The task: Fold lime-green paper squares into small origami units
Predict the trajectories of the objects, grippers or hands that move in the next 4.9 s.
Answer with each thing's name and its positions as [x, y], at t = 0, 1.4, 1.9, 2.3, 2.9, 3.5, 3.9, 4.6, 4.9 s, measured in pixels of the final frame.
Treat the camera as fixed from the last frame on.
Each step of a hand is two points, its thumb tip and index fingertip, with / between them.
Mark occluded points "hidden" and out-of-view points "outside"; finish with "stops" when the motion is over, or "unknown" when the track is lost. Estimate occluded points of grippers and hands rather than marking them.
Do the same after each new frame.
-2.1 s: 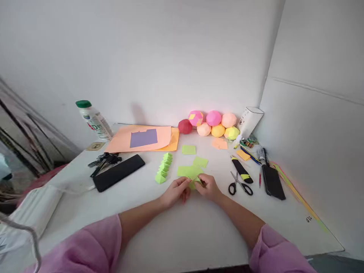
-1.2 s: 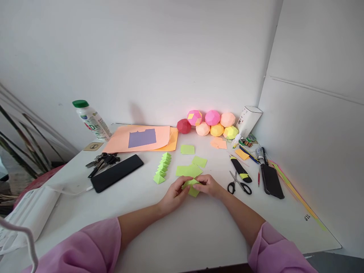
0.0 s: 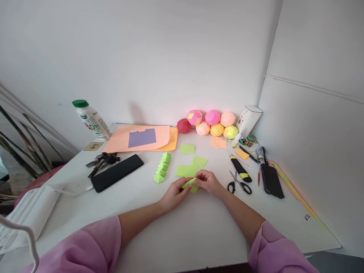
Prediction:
left hand: [192, 185]/[196, 179] [191, 184]/[196, 181] [192, 182]/[191, 180] [192, 182]/[189, 181] [189, 179]/[187, 182] [185, 175]/[183, 180] [191, 181]/[189, 181] [187, 178]/[185, 183] [182, 174]/[181, 180]
right hand: [194, 181]/[196, 180] [197, 175]/[195, 179] [193, 180]/[192, 179] [192, 181]/[191, 182] [193, 182]/[191, 181] [194, 180]/[192, 180] stops

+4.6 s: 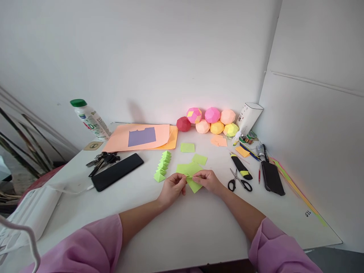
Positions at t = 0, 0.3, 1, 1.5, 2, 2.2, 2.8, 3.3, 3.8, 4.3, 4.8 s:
left hand: [188, 177]/[185, 181] [183, 173]/[182, 178] [190, 179]/[186, 182] [191, 183]/[189, 185] [190, 181]/[187, 183] [187, 175]/[184, 180] [188, 175]/[185, 174] [189, 179]/[186, 178] [190, 181]/[191, 173] [192, 180]/[192, 181] [191, 181]/[192, 184]

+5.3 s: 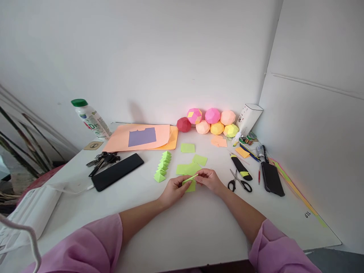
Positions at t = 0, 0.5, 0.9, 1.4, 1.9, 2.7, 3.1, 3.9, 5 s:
left hand: [191, 181]/[195, 178] [192, 182]/[196, 179] [192, 182]/[196, 180] [192, 181]/[196, 181] [192, 182]/[192, 183] [191, 181]/[189, 186] [191, 180]/[189, 186] [190, 179]/[189, 184] [189, 180]/[187, 183]

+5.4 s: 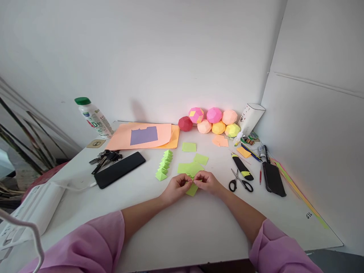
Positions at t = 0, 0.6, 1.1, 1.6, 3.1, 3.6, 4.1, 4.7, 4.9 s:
lime-green paper square: [192, 187] [191, 185] [191, 181] [191, 180] [193, 178] [191, 174] stops
left hand: [193, 182]/[191, 185] [191, 178]/[188, 182] [188, 174]/[185, 178] [187, 173]/[186, 179] [194, 182]/[190, 183] [186, 171]/[184, 181] [190, 173]/[189, 180] [193, 179]/[189, 184] [193, 180]/[189, 185]
right hand: [194, 183]/[196, 183] [198, 177]/[201, 178] [199, 172]/[201, 176] [196, 176]/[196, 178] [196, 177]/[198, 179] [198, 176]/[196, 173] [193, 180]/[191, 181] [194, 178]/[195, 179] [195, 177]/[195, 179]

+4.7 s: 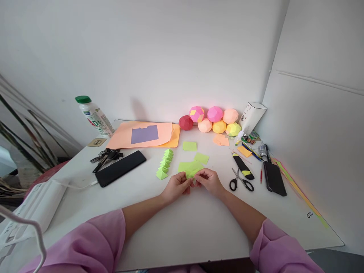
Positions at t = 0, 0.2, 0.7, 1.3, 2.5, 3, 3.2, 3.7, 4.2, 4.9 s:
left hand: [194, 178]/[190, 183] [194, 178]/[190, 184] [193, 177]/[190, 182] [194, 178]/[191, 184] [192, 177]/[187, 182] [193, 178]/[185, 181] [193, 179]/[188, 183] [191, 178]/[187, 181] [190, 175]/[186, 174] [194, 178]/[189, 178]

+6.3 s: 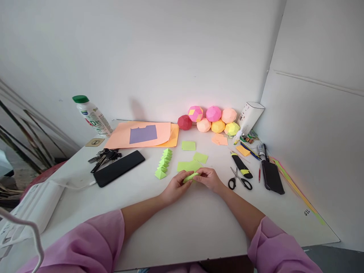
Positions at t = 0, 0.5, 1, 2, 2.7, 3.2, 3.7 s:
left hand: [192, 180]/[195, 173] [192, 179]/[198, 174] [193, 180]/[198, 176] [192, 177]/[192, 173] [192, 176]/[193, 174] [192, 175]/[192, 177] [188, 174]/[186, 177]

